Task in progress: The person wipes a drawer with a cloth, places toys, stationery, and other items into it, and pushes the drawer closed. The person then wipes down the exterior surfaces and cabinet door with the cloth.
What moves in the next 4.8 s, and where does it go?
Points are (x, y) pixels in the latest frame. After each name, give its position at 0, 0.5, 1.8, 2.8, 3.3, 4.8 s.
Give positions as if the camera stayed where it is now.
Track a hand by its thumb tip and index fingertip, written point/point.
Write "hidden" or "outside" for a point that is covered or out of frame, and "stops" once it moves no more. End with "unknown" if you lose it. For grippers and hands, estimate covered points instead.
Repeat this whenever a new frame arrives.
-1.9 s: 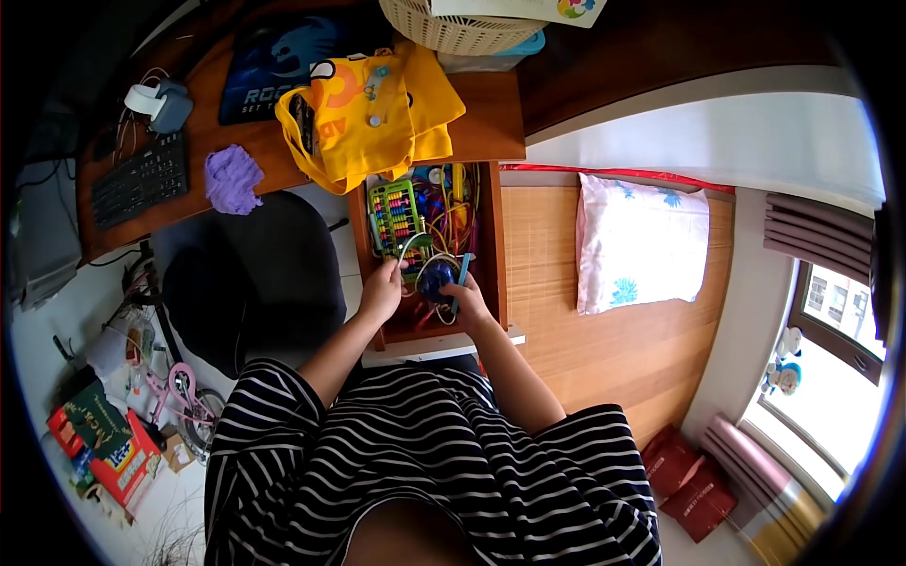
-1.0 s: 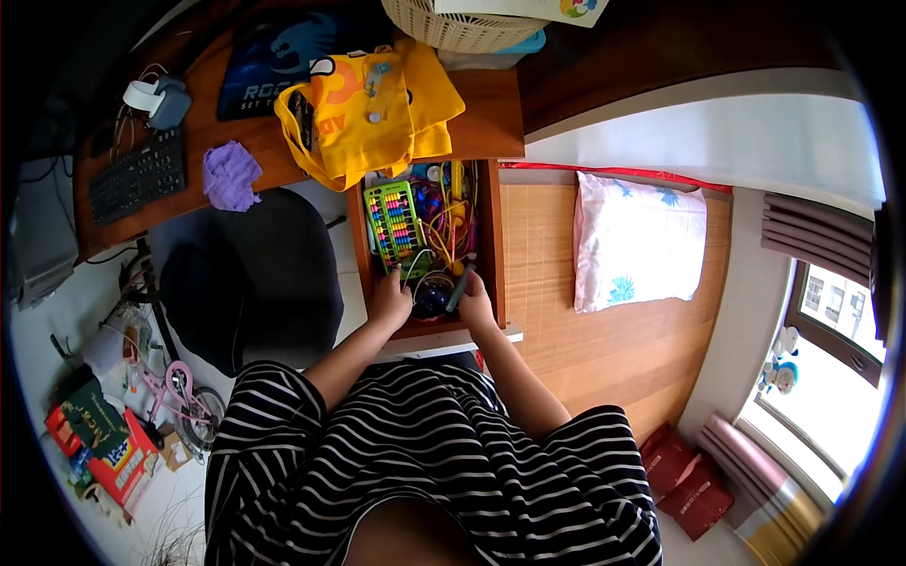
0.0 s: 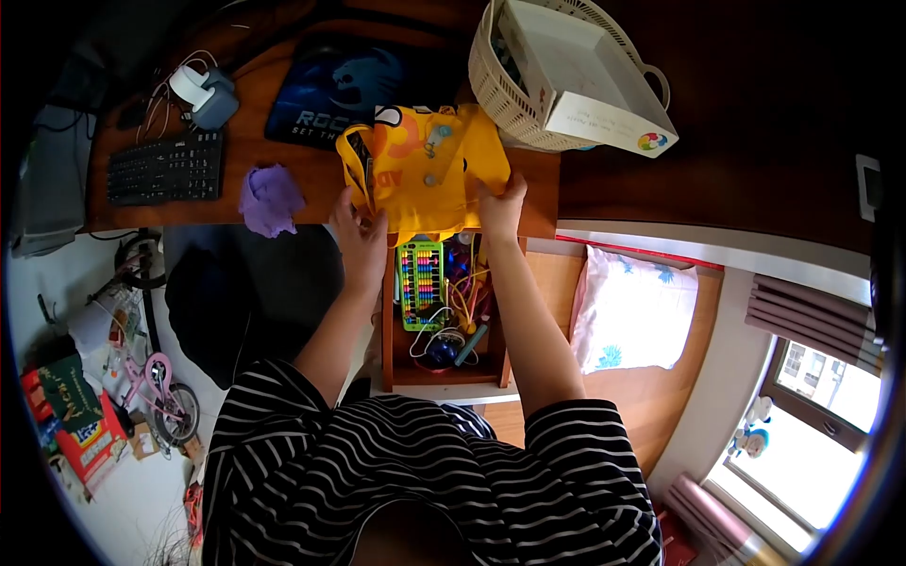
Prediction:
yellow fabric bag: (425, 170) (432, 171) (451, 319) (454, 326) (448, 335) (448, 335)
bunch of pens and stationery: (360, 158) (360, 158) (360, 158) (360, 158) (360, 158) (431, 260)
left hand: (382, 210)/(352, 187) (413, 179)/(402, 169) (414, 342)/(403, 316) (426, 331)/(444, 299) (392, 253)/(384, 225) (427, 293)/(426, 263)
right hand: (475, 179)/(508, 170) (463, 179)/(474, 176) (478, 344)/(499, 330) (454, 349)/(482, 310) (406, 270)/(410, 238) (432, 296)/(433, 270)

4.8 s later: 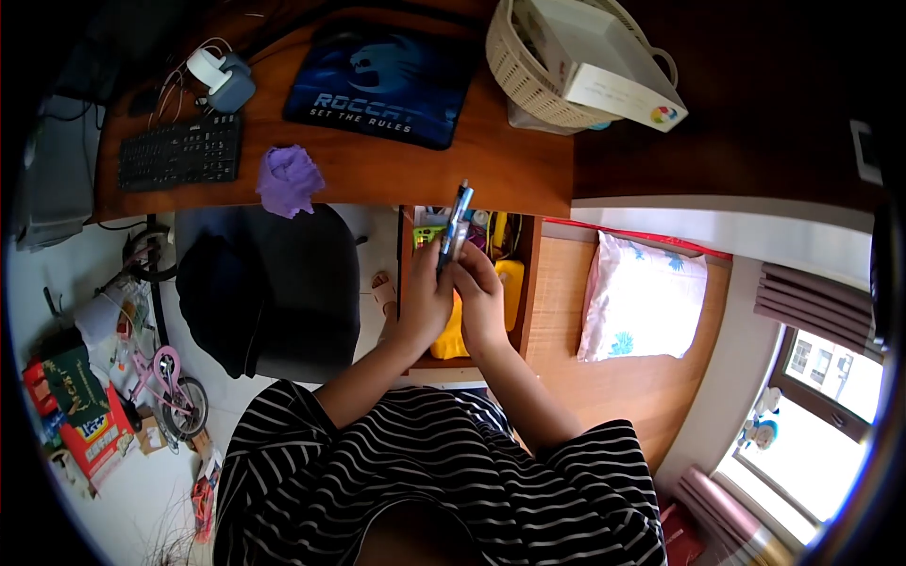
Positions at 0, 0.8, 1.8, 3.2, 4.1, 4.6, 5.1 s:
bunch of pens and stationery: (457, 226) (485, 302) (489, 342) (489, 342) (489, 342) hidden hidden
wooden drawer with white front: (464, 297) (464, 297) (464, 297) (466, 288) (470, 265) (470, 232) (458, 212)
left hand: (448, 266)/(448, 236) (462, 323)/(458, 294) (456, 375)/(465, 360) (446, 370)/(445, 369) (432, 344)/(442, 327) (442, 283)/(444, 255) (452, 239)/(444, 209)
right hand: (454, 268)/(455, 243) (488, 324)/(496, 300) (468, 381)/(468, 362) (466, 382)/(471, 365) (475, 340)/(481, 336) (481, 279)/(488, 272) (486, 236)/(499, 225)

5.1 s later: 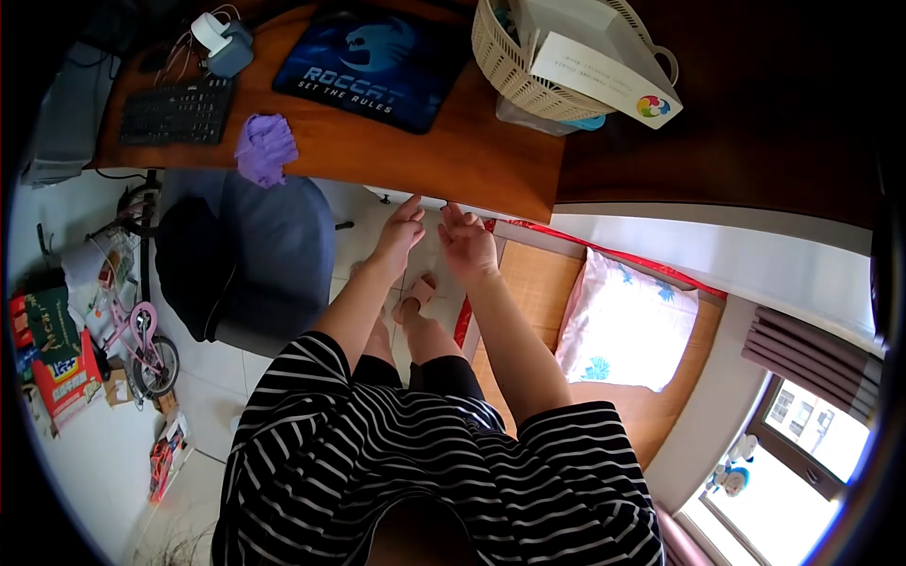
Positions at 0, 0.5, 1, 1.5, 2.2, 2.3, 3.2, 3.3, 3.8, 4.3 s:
purple cloth: (265, 149) (265, 149) (291, 139) (365, 231) (314, 370) (303, 383) (326, 390) (334, 383) (339, 377) (322, 355)
left hand: (419, 228)/(417, 197) (318, 198)/(312, 171) (287, 164)/(280, 138) (353, 244)/(360, 225) (320, 409)/(298, 382) (308, 419)/(289, 392) (305, 394)/(313, 389) (314, 386)/(321, 382) (326, 370)/(327, 374) (302, 355)/(309, 359)
right hand: (454, 229)/(470, 220) (361, 195)/(363, 178) (315, 193)/(318, 179) (375, 249)/(374, 239) (306, 386)/(303, 365) (293, 396)/(290, 376) (322, 393)/(323, 380) (329, 385)/(330, 372) (327, 375)/(330, 369) (314, 361)/(310, 354)

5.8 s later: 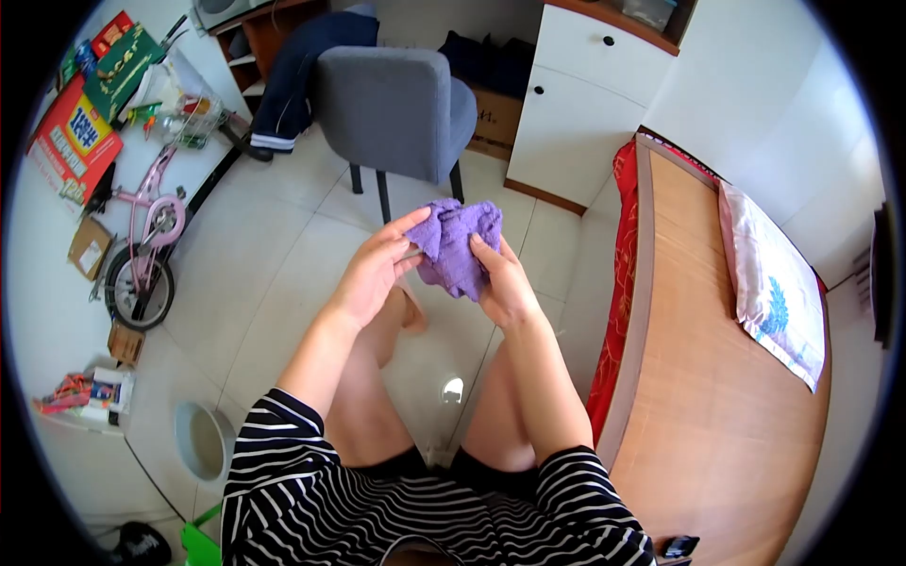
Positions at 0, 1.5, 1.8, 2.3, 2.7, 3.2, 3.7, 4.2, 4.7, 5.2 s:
purple cloth: (456, 246) (450, 130) (443, 141) (439, 142) (407, 113) (425, 103) (519, 94) (547, 66) (561, 17) (541, 16)
gray upholstered chair: (396, 116) (396, 116) (396, 116) (394, 93) (367, 90) (357, 94) stops
navy jacket with striped cuffs: (297, 74) (297, 74) (297, 74) (296, 77) (269, 78) (271, 70) stops
left hand: (403, 235)/(426, 211) (432, 110)/(447, 102) (403, 106)/(415, 97) (376, 33)/(366, 47) (342, 26)/(342, 35) (380, 67)/(388, 56) (503, 79)/(502, 77) (530, 54)/(524, 49) (555, 25)/(553, 10) (548, 33)/(539, 21)
right hand: (477, 234)/(465, 220) (437, 125)/(437, 121) (434, 138)/(436, 130) (423, 136)/(431, 131) (397, 107)/(402, 104) (429, 98)/(424, 92) (524, 97)/(532, 95) (576, 68)/(577, 67) (562, 23)/(574, 11) (542, 27)/(538, 13)

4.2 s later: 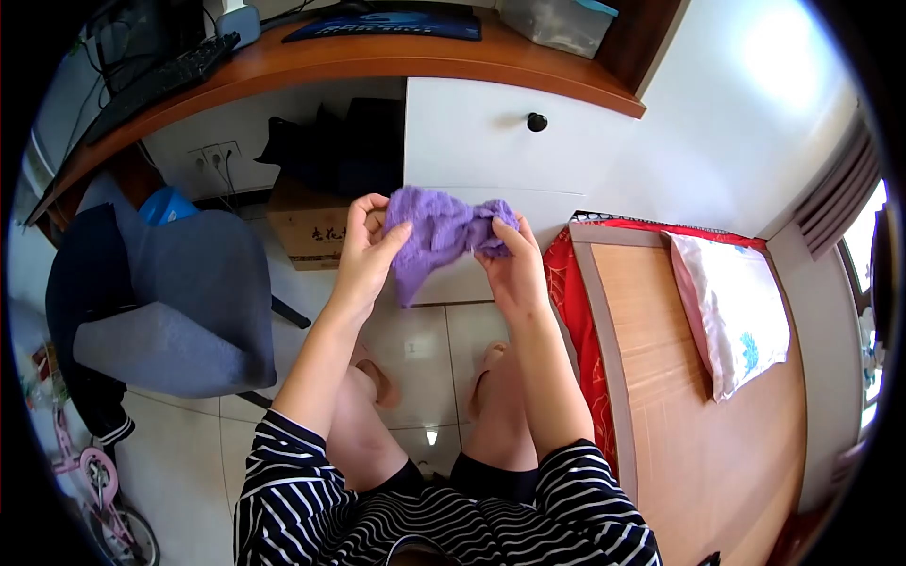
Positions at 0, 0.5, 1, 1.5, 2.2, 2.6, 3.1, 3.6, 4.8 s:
purple cloth: (444, 233) (446, 100) (403, 100) (425, 163) (472, 134) (467, 118) (447, 193) (411, 161) (455, 220)
left hand: (407, 220)/(391, 203) (437, 120)/(428, 88) (421, 132)/(399, 107) (425, 179)/(397, 156) (459, 165)/(457, 133) (454, 158)/(438, 124) (392, 208)/(397, 192) (373, 177)/(377, 161) (418, 202)/(430, 197)
right hand: (498, 220)/(497, 209) (450, 114)/(473, 82) (411, 128)/(397, 102) (433, 184)/(422, 162) (471, 161)/(481, 130) (453, 144)/(457, 112) (439, 211)/(423, 199) (413, 187)/(392, 174) (515, 197)/(510, 186)

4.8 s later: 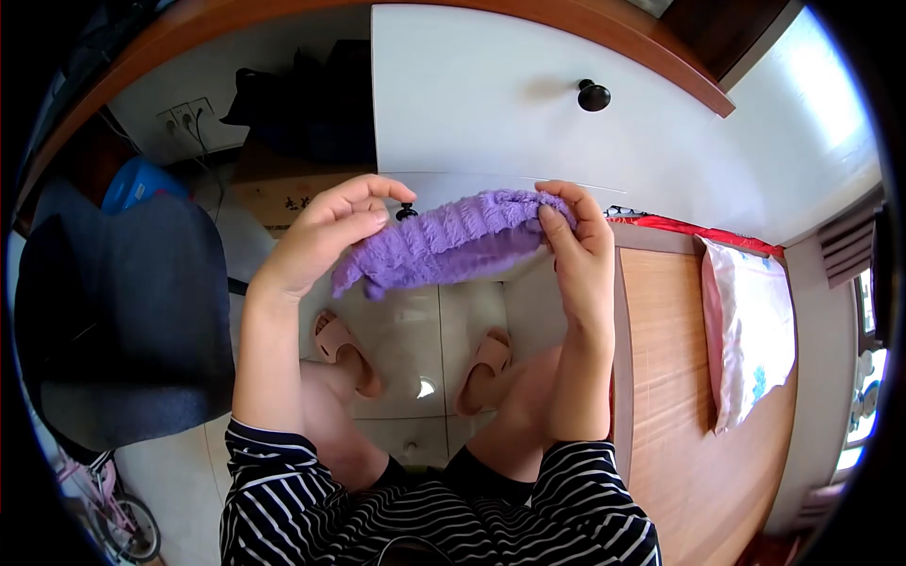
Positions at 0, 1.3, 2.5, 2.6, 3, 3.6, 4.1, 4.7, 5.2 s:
purple cloth: (450, 241) (461, 267) (520, 258) (521, 263) (482, 246) (442, 225) (479, 119) (529, 137) (572, 122)
left hand: (392, 215)/(413, 203) (389, 266)/(400, 250) (476, 311)/(469, 251) (461, 300)/(450, 270) (397, 242)/(404, 226) (361, 216)/(360, 208) (431, 180)/(433, 133) (504, 172)/(504, 103) (565, 145)/(543, 65)
right hand: (545, 208)/(539, 189) (543, 248)/(566, 182) (593, 239)/(609, 182) (615, 241)/(634, 185) (603, 234)/(593, 197) (561, 217)/(564, 204) (548, 114)/(568, 106) (557, 164)/(601, 133) (590, 145)/(602, 127)

